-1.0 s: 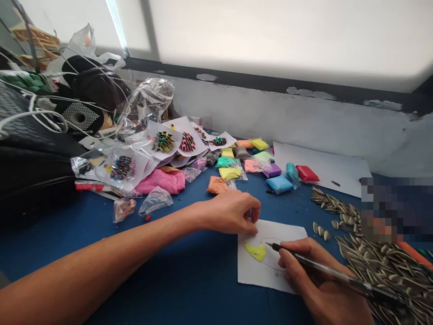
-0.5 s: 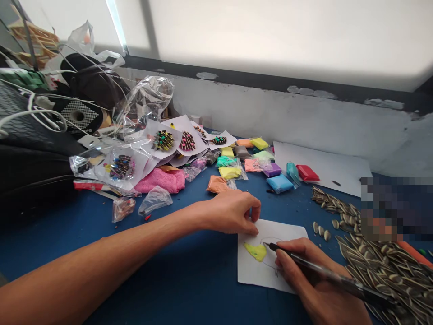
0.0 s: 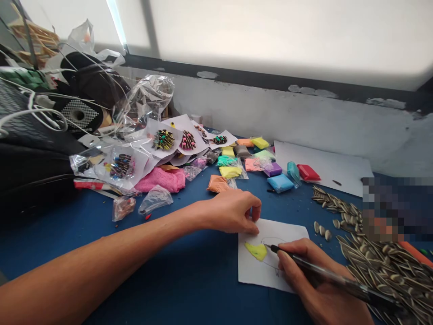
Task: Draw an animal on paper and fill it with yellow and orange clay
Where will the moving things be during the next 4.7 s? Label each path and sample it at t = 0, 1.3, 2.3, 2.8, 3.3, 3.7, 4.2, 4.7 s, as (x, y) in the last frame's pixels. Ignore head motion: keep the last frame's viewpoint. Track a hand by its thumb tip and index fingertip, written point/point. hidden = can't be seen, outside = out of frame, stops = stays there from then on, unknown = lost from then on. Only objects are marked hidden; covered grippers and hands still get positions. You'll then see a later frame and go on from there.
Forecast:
black pen: (334, 277) (344, 280) (334, 274) (341, 272) (341, 275) (343, 275) (337, 276) (339, 277)
right hand: (280, 254)/(279, 258) (285, 252)/(283, 251) (282, 251)/(281, 253) (286, 250)/(284, 249) (285, 250)/(283, 251) (285, 251)/(284, 252) (285, 250)/(282, 252) (283, 252)/(280, 255)

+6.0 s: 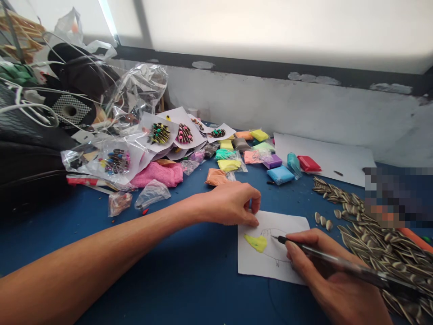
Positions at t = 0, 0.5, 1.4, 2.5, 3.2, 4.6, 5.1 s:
black pen: (348, 268) (346, 262) (351, 261) (369, 266) (363, 267) stops
right hand: (288, 241)/(286, 243) (290, 239)/(288, 240) (296, 237)/(294, 238) (303, 238)/(301, 241) (297, 240)/(294, 239) (301, 241)/(299, 241) (303, 241)/(301, 244)

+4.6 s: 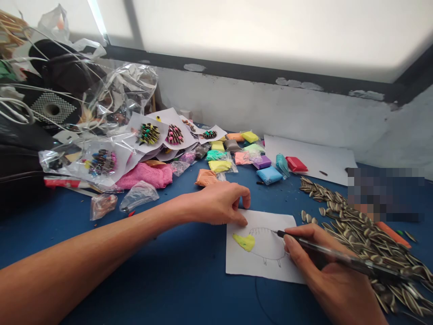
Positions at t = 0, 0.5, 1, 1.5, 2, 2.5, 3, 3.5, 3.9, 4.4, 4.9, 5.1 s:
black pen: (341, 257) (341, 259) (352, 253) (353, 260) (348, 260) (349, 265) (355, 262) (356, 264) (358, 264) (357, 265) (346, 273) (334, 268)
right hand: (287, 237)/(285, 238) (288, 238)/(287, 241) (296, 233)/(295, 241) (294, 239)/(294, 242) (293, 236)/(292, 237) (292, 241)/(290, 244) (294, 239)/(293, 244) (296, 240)/(294, 249) (301, 240)/(298, 250) (301, 241)/(300, 252) (288, 246)/(287, 243) (279, 241)/(278, 242)

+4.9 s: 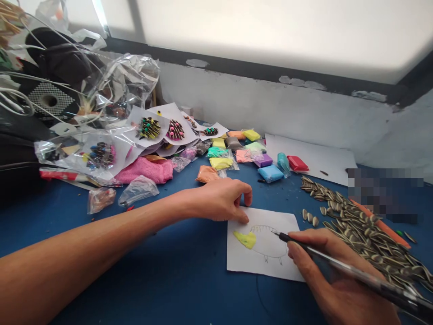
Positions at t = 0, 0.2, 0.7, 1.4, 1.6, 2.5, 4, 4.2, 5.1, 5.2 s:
black pen: (351, 272) (339, 266) (337, 265) (343, 267) (343, 266) (348, 266) (352, 268) (354, 269) stops
right hand: (291, 244)/(290, 241) (282, 239)/(281, 240) (279, 238)/(277, 241) (283, 238)/(280, 240) (283, 238)/(280, 240) (288, 240)/(286, 241) (291, 240)/(291, 241) (296, 242)/(295, 243) stops

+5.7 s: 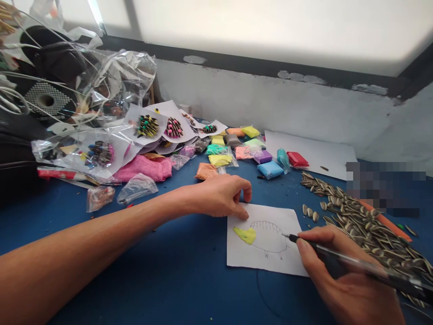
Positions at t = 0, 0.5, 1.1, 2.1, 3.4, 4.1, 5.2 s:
black pen: (357, 265) (340, 272) (336, 270) (339, 272) (345, 263) (346, 268) (353, 269)
right hand: (300, 240)/(300, 242) (274, 241)/(271, 237) (272, 242)/(270, 239) (276, 241)/(276, 239) (290, 239)/(288, 239) (285, 242)/(284, 241) (290, 242)/(289, 245)

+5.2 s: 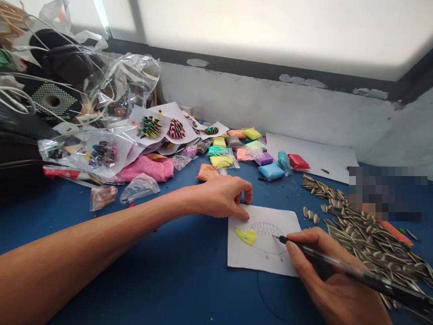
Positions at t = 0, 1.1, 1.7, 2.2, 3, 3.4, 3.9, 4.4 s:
black pen: (353, 272) (359, 273) (364, 271) (364, 273) (367, 270) (367, 273) (344, 281) (336, 281)
right hand: (290, 244)/(289, 247) (295, 241)/(293, 247) (300, 241)/(299, 246) (299, 242)/(296, 247) (300, 241)/(300, 248) (303, 245)/(302, 253) (279, 248)/(276, 246) (274, 248)/(271, 246)

